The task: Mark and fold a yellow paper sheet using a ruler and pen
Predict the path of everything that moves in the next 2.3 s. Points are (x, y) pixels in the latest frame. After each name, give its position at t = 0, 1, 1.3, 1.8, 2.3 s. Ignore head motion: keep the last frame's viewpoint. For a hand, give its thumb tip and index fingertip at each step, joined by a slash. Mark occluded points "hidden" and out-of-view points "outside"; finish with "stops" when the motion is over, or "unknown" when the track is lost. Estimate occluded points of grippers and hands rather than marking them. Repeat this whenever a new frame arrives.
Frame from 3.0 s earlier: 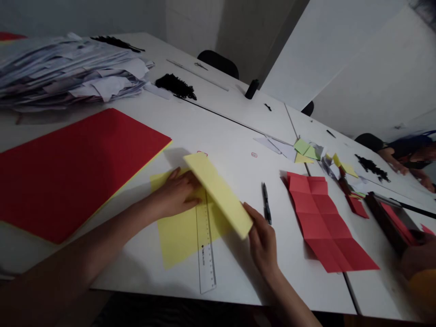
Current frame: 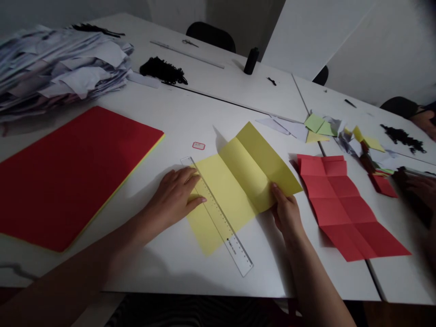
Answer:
right hand: (273, 183)/(270, 180) (273, 183)/(271, 180) (274, 182)/(271, 179) (281, 180)/(268, 177) (261, 216)/(252, 201)

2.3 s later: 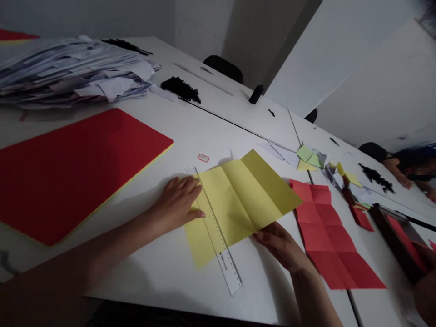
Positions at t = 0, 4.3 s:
right hand: (259, 231)/(250, 216) (232, 240)/(224, 228)

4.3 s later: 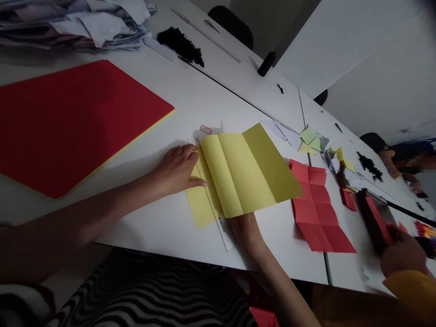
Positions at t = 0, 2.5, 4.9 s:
creased yellow paper sheet: (235, 175) (226, 210) (157, 200)
clear plastic ruler: (212, 195) (199, 178) hidden

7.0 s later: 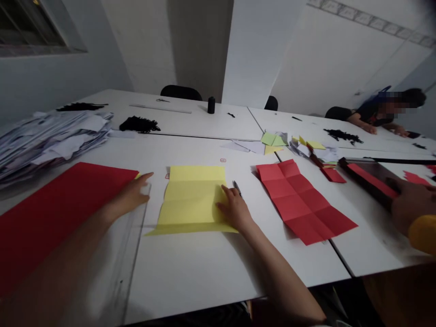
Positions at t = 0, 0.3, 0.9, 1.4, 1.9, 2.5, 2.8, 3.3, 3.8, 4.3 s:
creased yellow paper sheet: (195, 202) (194, 203) (185, 225) (189, 225) (188, 222) (185, 225) (186, 225) (186, 224) (187, 221) (188, 221)
clear plastic ruler: (133, 245) (149, 229) (190, 234) (196, 226) (194, 222) (190, 224) (191, 222) (192, 220) (192, 218) (193, 217)
left hand: (151, 196)/(151, 176) (161, 164)/(161, 154) (195, 180)/(195, 172) (191, 205)/(191, 188) (190, 204)/(190, 190) (188, 206)/(189, 189) (188, 204)/(189, 188) stops
right hand: (220, 204)/(223, 187) (216, 209)/(216, 193) (210, 211)/(207, 200) (207, 216)/(208, 200) stops

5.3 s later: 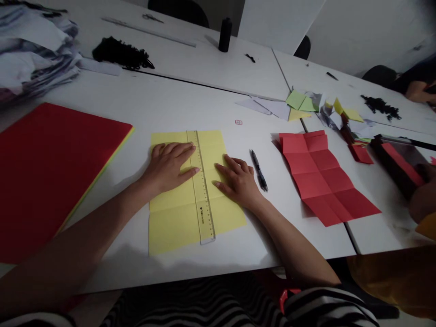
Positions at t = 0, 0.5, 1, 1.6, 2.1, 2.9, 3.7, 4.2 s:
right hand: (217, 183)/(217, 166) (217, 184)/(217, 167) (217, 184)/(217, 167) (217, 184)/(217, 167) (217, 184)/(217, 167) (237, 165)/(237, 153) stops

